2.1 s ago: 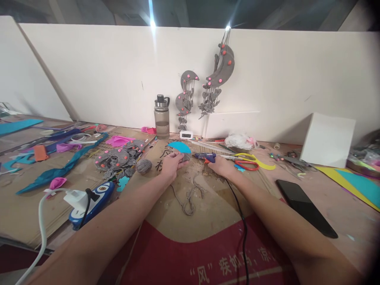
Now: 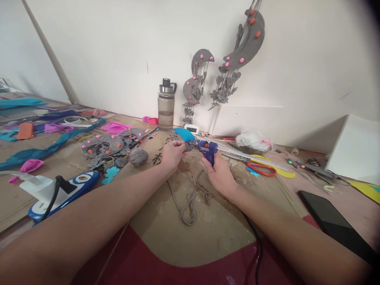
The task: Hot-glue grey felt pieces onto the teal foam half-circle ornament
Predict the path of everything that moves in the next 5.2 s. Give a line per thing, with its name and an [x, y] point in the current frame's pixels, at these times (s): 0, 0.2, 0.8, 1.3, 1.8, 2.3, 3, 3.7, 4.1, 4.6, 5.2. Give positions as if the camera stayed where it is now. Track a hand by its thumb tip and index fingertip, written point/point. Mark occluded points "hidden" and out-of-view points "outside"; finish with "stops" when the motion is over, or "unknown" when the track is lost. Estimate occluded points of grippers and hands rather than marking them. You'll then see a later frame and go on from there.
blue hot glue gun: [207, 149] [208, 149] [209, 148] [211, 147] [217, 144] [215, 150] hidden hidden hidden hidden hidden
teal foam half-circle ornament: [185, 136] [185, 136] [183, 134] [180, 133] [179, 132] [187, 134] [198, 138] stops
left hand: [189, 144]/[187, 145] [189, 143]/[187, 145] [187, 141]/[185, 144] [186, 140]/[183, 143] [183, 139]/[179, 142] [191, 142]/[189, 143] [199, 147]/[198, 147] stops
right hand: [205, 158]/[206, 149] [205, 158]/[206, 149] [206, 158]/[207, 148] [208, 157]/[210, 147] [211, 152]/[212, 150] [214, 155]/[221, 156] [204, 153]/[205, 154] [211, 150]/[211, 152] [212, 150]/[211, 152] stops

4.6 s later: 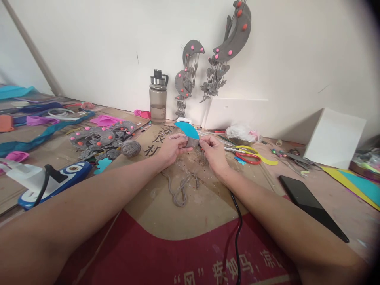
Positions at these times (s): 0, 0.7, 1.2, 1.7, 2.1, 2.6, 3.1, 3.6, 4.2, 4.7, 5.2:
blue hot glue gun: hidden hidden hidden hidden hidden hidden hidden hidden [202, 143] [206, 144] [210, 132]
teal foam half-circle ornament: [188, 131] [189, 131] [190, 131] [192, 132] [194, 133] [197, 131] [201, 133] [197, 130] [182, 122] [176, 123] [180, 126]
grey yarn strand: [180, 192] [181, 192] [181, 192] [181, 192] [180, 192] [180, 192] [181, 192] [183, 191] [189, 183] stops
left hand: [190, 139]/[187, 139] [189, 139]/[187, 139] [190, 139]/[189, 139] [196, 143]/[189, 141] [201, 147]/[192, 142] [197, 143]/[192, 140] [192, 139]/[190, 140] [188, 135]/[184, 136] [174, 130]/[173, 131] [169, 129]/[168, 131] [174, 131]/[173, 132]

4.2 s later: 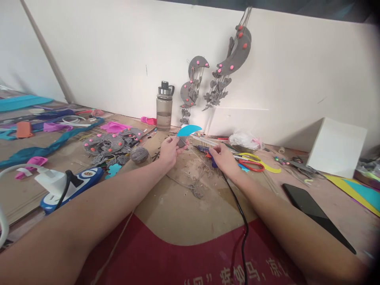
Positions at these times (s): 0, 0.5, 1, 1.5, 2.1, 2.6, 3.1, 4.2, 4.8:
blue hot glue gun: [206, 150] [209, 151] [215, 141] [206, 146] stops
teal foam half-circle ornament: [188, 131] [182, 131] [186, 134] [192, 135] stops
right hand: [211, 149]/[212, 151] [212, 159]/[215, 158] [207, 152]/[209, 146] [202, 153]/[202, 146] stops

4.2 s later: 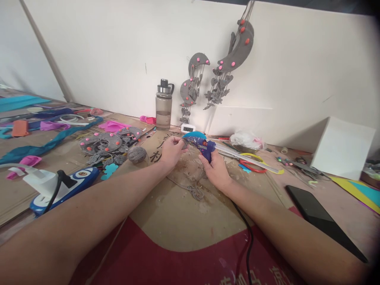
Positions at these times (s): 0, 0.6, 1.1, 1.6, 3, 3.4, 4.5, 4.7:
teal foam half-circle ornament: [193, 135] [191, 133] [189, 131] [188, 131] [202, 138] [204, 140] [206, 142] [207, 142]
left hand: [185, 140]/[183, 141] [182, 138]/[181, 139] [181, 137]/[179, 138] [179, 136]/[177, 138] [192, 140]/[189, 143] [193, 141]/[190, 143] [195, 145]/[192, 145] [194, 145]/[193, 145]

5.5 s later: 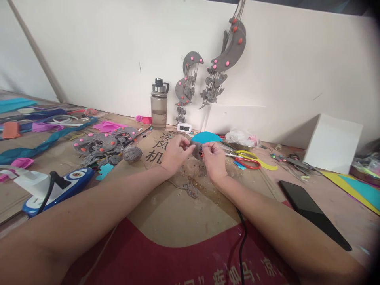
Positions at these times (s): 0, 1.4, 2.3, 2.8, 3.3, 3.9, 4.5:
blue hot glue gun: hidden hidden [207, 149] [207, 149] [207, 149] [205, 150] [208, 139]
teal foam half-circle ornament: [205, 139] [192, 139] [169, 126] [163, 124] [154, 117] [171, 129] [170, 128]
grey yarn strand: [191, 190] [191, 191] [182, 177] [150, 195] [164, 208] [172, 210] [173, 207]
left hand: [194, 147]/[188, 145] [195, 146]/[190, 148] [174, 132]/[167, 137] [166, 128]/[162, 130] [160, 123]/[155, 126] [175, 134]/[169, 138] [174, 134]/[169, 137]

